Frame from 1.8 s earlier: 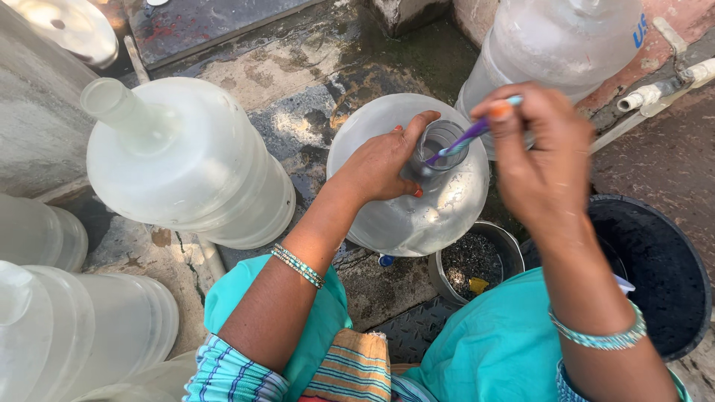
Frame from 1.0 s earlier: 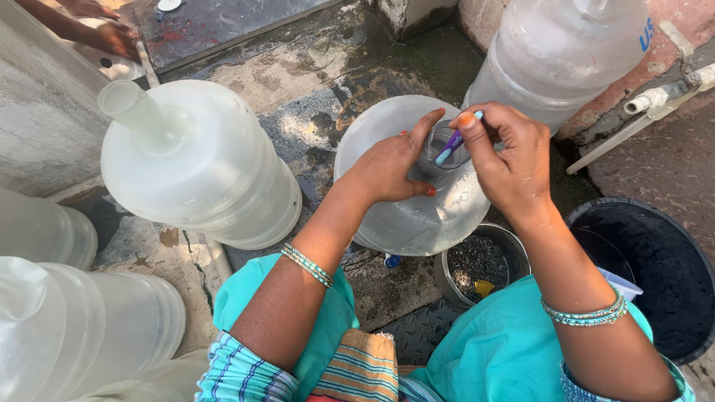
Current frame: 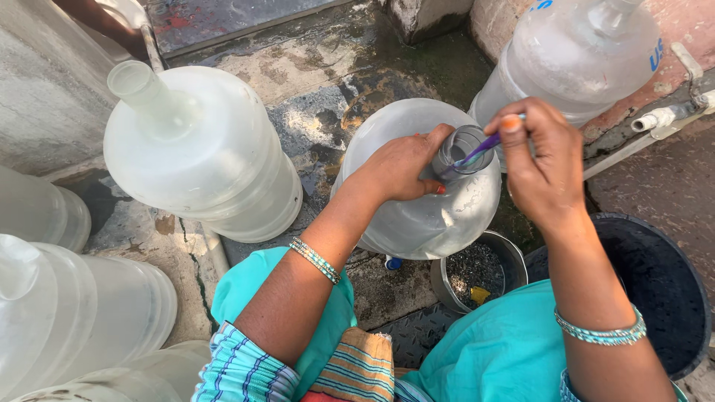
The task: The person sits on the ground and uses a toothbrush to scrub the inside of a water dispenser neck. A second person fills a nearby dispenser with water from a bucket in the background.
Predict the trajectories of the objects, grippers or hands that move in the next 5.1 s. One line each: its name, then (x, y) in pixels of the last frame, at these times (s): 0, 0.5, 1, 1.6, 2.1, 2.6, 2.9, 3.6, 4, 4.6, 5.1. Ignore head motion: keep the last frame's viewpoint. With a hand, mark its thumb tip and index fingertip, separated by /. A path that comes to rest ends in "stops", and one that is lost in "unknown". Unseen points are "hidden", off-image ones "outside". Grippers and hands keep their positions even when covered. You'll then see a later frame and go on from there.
purple and teal toothbrush: (483, 147) (525, 156) (530, 157) (472, 147) (449, 161) (462, 156) (495, 145) (537, 154) (475, 158) (463, 166) (480, 162)
left hand: (438, 195)/(451, 132) (424, 204)/(448, 142) (427, 207)/(451, 142) (452, 196)/(451, 130) (424, 213)/(440, 143) (405, 219)/(426, 139) (406, 215)/(428, 137) (416, 217)/(443, 141) (414, 215)/(441, 140) (425, 221)/(440, 146) (465, 209)/(455, 145)
right hand: (507, 117)/(501, 135) (561, 126)/(543, 151) (571, 123)/(545, 146) (482, 120)/(477, 124) (458, 138)/(456, 142) (476, 135)/(475, 146) (532, 117)/(517, 130) (576, 138)/(562, 149) (491, 131)/(486, 147) (472, 145)/(470, 156) (499, 137)/(491, 153)

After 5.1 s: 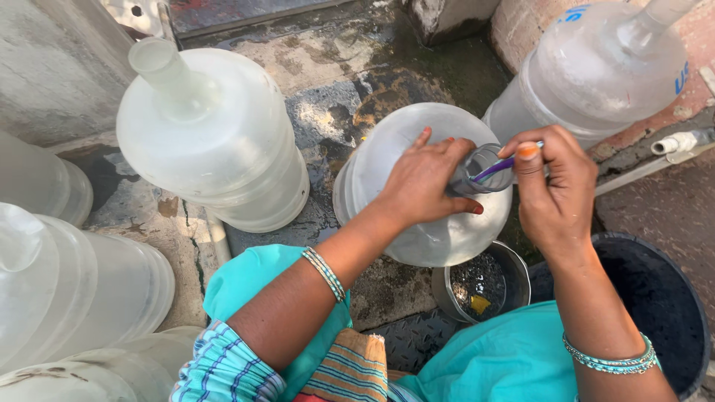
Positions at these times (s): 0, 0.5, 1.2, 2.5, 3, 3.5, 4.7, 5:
purple and teal toothbrush: (499, 166) (481, 162) (494, 167) (497, 166) (515, 162) (543, 168) (547, 164) (509, 161)
left hand: (476, 215)/(471, 147) (464, 200)/(472, 141) (473, 205)/(492, 148) (467, 200)/(483, 146) (472, 202)/(484, 146) (467, 203)/(478, 148) (465, 201)/(471, 143) (469, 204)/(464, 149)
right hand: (524, 141)/(511, 159) (495, 142)/(483, 148) (506, 144)/(495, 158) (518, 140)/(508, 151) (556, 143)/(540, 160) (611, 146)/(579, 159) (596, 142)/(576, 154) (550, 133)/(535, 149)

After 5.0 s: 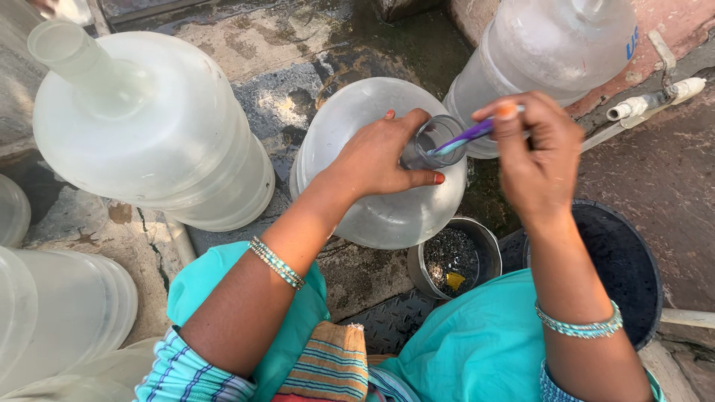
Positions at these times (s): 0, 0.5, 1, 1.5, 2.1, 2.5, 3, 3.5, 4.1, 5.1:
purple and teal toothbrush: (469, 135) (435, 145) (439, 151) (463, 150) (453, 153) (452, 144) (453, 163) (445, 152) (442, 122) (494, 125)
clear water dispenser jug with blue tap: (380, 164) (380, 167) (384, 170) (388, 170) (387, 174) (387, 173) (389, 179) (390, 173) (385, 154) (386, 161)
left hand: (435, 183)/(426, 126) (437, 191)/(423, 134) (437, 197)/(430, 140) (436, 197)/(429, 142) (429, 207)/(427, 149) (431, 204)/(430, 149) (433, 220)/(440, 161) (432, 205)/(435, 146) (427, 162)/(425, 91) (401, 171)/(424, 120)
right hand: (507, 103)/(494, 120) (451, 116)/(443, 136) (458, 117)/(451, 138) (488, 117)/(475, 144) (475, 127)/(464, 145) (480, 124)/(467, 128) (461, 134)/(458, 150) (463, 121)/(455, 129) (443, 123)/(447, 105) (532, 98)/(503, 115)

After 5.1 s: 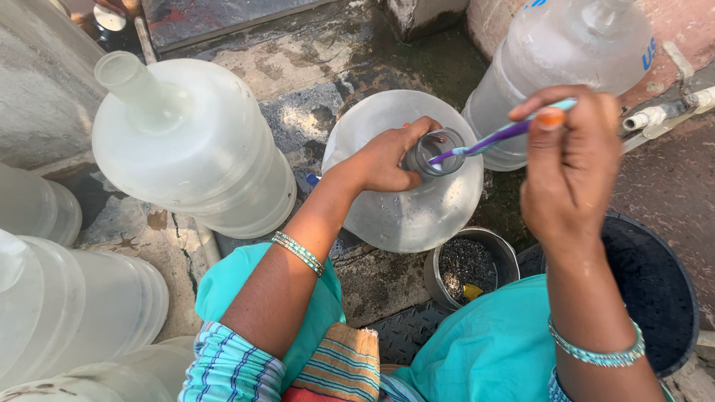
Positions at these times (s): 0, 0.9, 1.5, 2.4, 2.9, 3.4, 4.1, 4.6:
purple and teal toothbrush: (500, 135) (452, 155) (447, 163) (529, 172) (512, 168) (501, 155) (466, 154) (460, 151)
left hand: (417, 181)/(440, 132) (417, 187)/(451, 142) (420, 191)/(451, 150) (423, 189)/(457, 152) (430, 189)/(459, 155) (434, 188)/(462, 153) (449, 191)/(457, 132) (451, 188)/(461, 133)
right hand: (534, 110)/(510, 126) (460, 131)/(457, 145) (454, 145)/(453, 154) (570, 153)/(539, 164) (542, 145)/(522, 159) (546, 128)/(529, 147) (468, 136)/(465, 145) (455, 153)/(456, 149)

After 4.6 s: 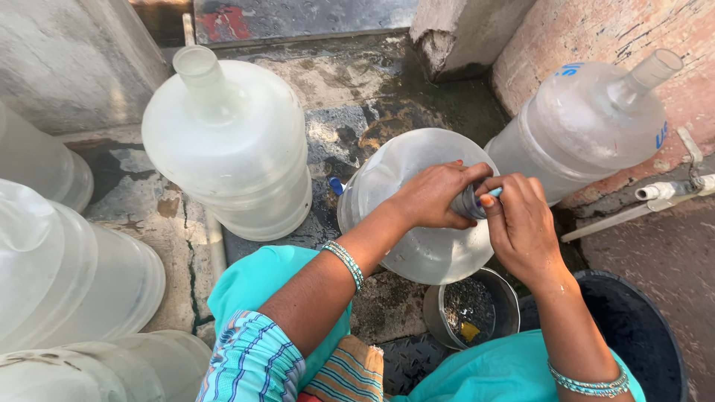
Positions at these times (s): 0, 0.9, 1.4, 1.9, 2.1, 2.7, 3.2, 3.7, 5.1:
purple and teal toothbrush: (488, 195) (485, 211) (495, 197) (494, 191) (495, 193) (493, 212) (556, 207) (565, 191) (520, 175)
left hand: (469, 227)/(487, 179) (455, 253)/(490, 206) (458, 249)/(490, 191) (478, 250)/(488, 187) (474, 254)/(485, 192) (472, 258)/(482, 210) (466, 239)/(475, 185) (469, 237)/(478, 183) (472, 221)/(477, 172)
right hand: (483, 196)/(484, 192) (490, 202)/(486, 201) (507, 179)/(510, 180) (505, 172)/(503, 175) (503, 178)/(496, 184) (498, 200)/(494, 204) (593, 197)/(575, 196) (618, 169)/(589, 177) (552, 161)/(543, 168)

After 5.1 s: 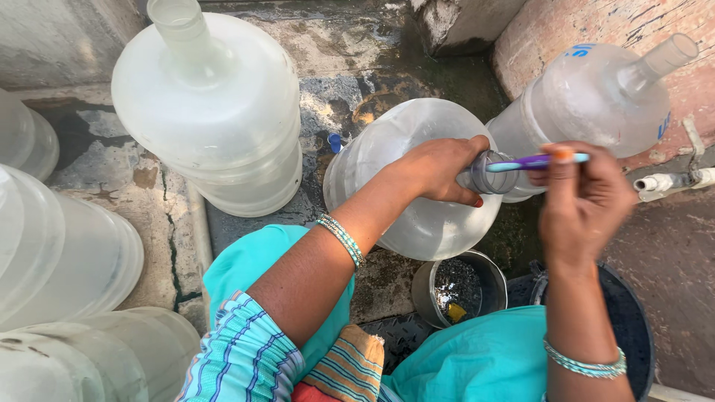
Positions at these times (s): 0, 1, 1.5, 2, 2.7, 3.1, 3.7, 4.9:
purple and teal toothbrush: (534, 162) (578, 185) (582, 182) (567, 157) (501, 160) (539, 180) (512, 172) (484, 185)
left hand: (474, 207)/(482, 156) (482, 216)/(486, 163) (477, 214)/(481, 161) (472, 206)/(473, 153) (460, 207)/(460, 154) (457, 209)/(460, 153) (442, 206)/(454, 151) (439, 222)/(464, 175)
right hand: (571, 149)/(559, 156) (625, 173)/(613, 179) (628, 161)/(615, 169) (622, 143)/(608, 153) (523, 137)/(519, 140) (561, 166)/(557, 166) (537, 159)/(522, 160) (504, 168)/(494, 174)

